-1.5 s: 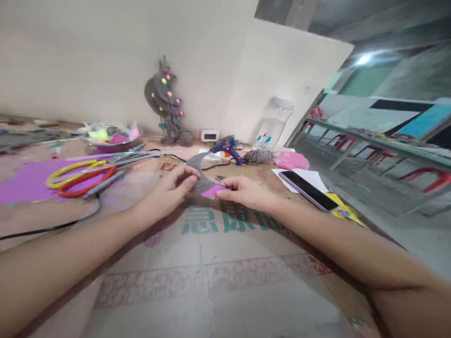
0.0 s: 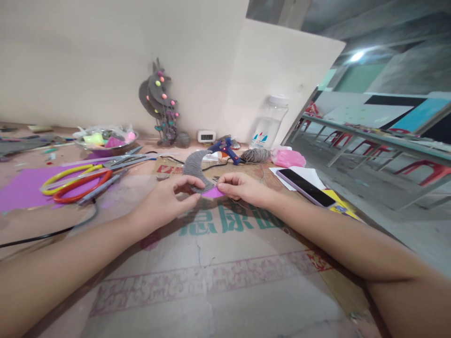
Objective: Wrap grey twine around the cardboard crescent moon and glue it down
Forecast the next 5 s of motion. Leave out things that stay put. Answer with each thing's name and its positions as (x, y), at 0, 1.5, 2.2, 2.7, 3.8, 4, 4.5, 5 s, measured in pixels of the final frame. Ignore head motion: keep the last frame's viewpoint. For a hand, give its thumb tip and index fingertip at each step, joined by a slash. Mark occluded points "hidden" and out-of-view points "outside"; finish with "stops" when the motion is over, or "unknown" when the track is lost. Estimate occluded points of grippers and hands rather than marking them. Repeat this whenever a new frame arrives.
left hand: (199, 195)/(203, 189) (191, 174)/(197, 181) (196, 185)/(200, 175) (196, 188)/(196, 178) (196, 188)/(197, 176) (186, 171)/(191, 175) (179, 167)/(188, 177) (190, 173)/(188, 160)

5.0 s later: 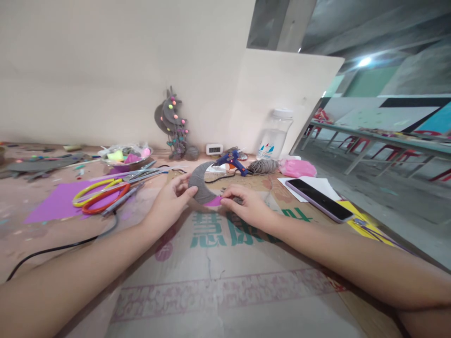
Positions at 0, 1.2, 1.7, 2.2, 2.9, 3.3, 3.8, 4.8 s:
twine-wrapped purple crescent moon: (200, 186) (214, 198) (214, 198) (200, 190) (208, 192) (207, 190) (210, 189) (211, 191)
small pink thread snips: hidden hidden hidden (241, 194) (232, 188) (239, 175) (219, 199) (219, 201)
left hand: (200, 187)/(198, 174) (208, 201)/(214, 206) (211, 204)/(209, 209) unknown
right hand: (222, 200)/(223, 204) (218, 199)/(222, 207) (218, 200)/(222, 207) (233, 175)/(229, 176) (238, 187)/(237, 190) (239, 180)/(232, 173) (224, 205)/(222, 198) (224, 205)/(222, 198)

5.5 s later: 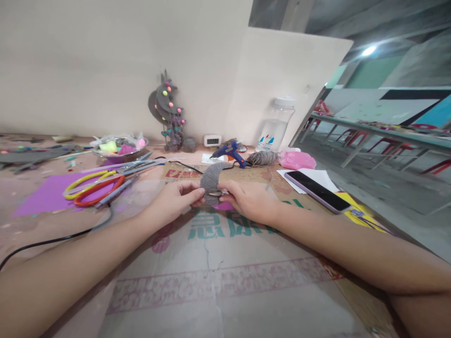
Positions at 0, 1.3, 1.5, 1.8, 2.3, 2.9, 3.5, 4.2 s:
twine-wrapped purple crescent moon: (210, 183) (200, 175) (200, 173) (201, 177) (198, 182) (198, 177) (193, 176) (191, 175)
blue hot glue gun: (229, 150) (229, 150) (229, 150) (229, 150) (229, 150) (229, 150) (232, 146) (238, 180)
small pink thread snips: (218, 193) (223, 177) (223, 177) (223, 177) (223, 177) (223, 177) (223, 177) hidden
left hand: (206, 191)/(203, 201) (199, 181)/(197, 186) (198, 179)/(196, 187) (204, 187)/(207, 183) (198, 181)/(195, 192) (199, 177)/(192, 190) (195, 177)/(190, 193) (194, 175)/(192, 189)
right hand: (222, 197)/(219, 188) (235, 173)/(230, 165) (222, 192)/(221, 187) (221, 198)/(223, 199) (213, 217)/(211, 204) (243, 162)/(242, 154) (230, 155)/(233, 150) (235, 189)/(233, 192)

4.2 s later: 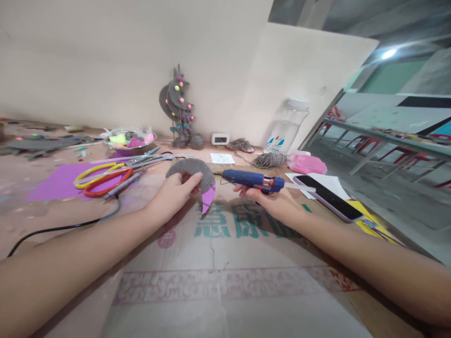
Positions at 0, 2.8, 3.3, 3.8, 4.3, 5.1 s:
blue hot glue gun: (252, 180) (245, 196) (248, 192) (249, 188) (250, 184) (240, 145)
right hand: (245, 190)/(241, 193) (236, 204)/(242, 203) (238, 200)/(243, 198) (240, 196)/(245, 197) (241, 191)/(245, 195) (236, 152)/(240, 155)

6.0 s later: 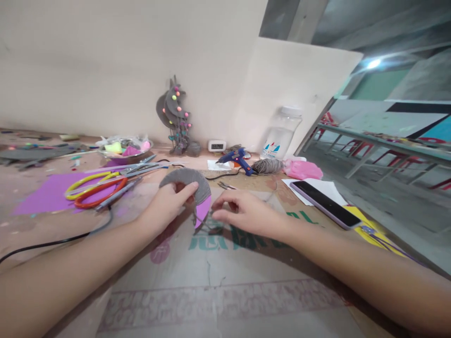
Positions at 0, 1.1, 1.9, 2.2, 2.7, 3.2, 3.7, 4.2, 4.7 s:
twine-wrapped purple crescent moon: hidden (195, 180) (201, 184) (201, 183) (201, 184) (204, 189) (208, 190) (210, 184) (208, 185)
loose strand of grey twine: (214, 226) (210, 222) (222, 199) (221, 181) (218, 203) (219, 202) (221, 200) (222, 199) (221, 205)
right hand: (215, 214)/(214, 211) (214, 227)/(210, 218) (223, 195)/(221, 201) (228, 190)/(221, 178) (219, 205)/(218, 200) (220, 203)/(217, 205) (220, 199)/(220, 207) stops

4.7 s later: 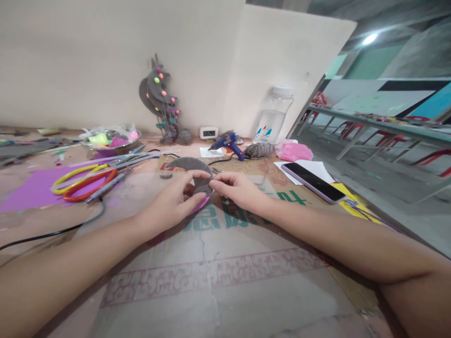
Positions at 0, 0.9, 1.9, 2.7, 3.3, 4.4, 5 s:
twine-wrapped purple crescent moon: (198, 170) (202, 168) (200, 173) (197, 170) (195, 169) (195, 165) (190, 164)
loose strand of grey twine: (212, 189) (232, 198) (224, 196) (212, 191) (212, 177) stops
left hand: (205, 194)/(209, 178) (194, 177)/(194, 176) (203, 185)/(192, 198) (199, 179)/(189, 194) (197, 176)/(189, 192) (196, 170)/(187, 185) (192, 170)/(186, 186)
right hand: (210, 182)/(214, 192) (215, 175)/(222, 186) (212, 180)/(214, 189) (209, 187)/(211, 192) (214, 178)/(208, 183) (223, 174)/(219, 179) (219, 176)/(217, 181)

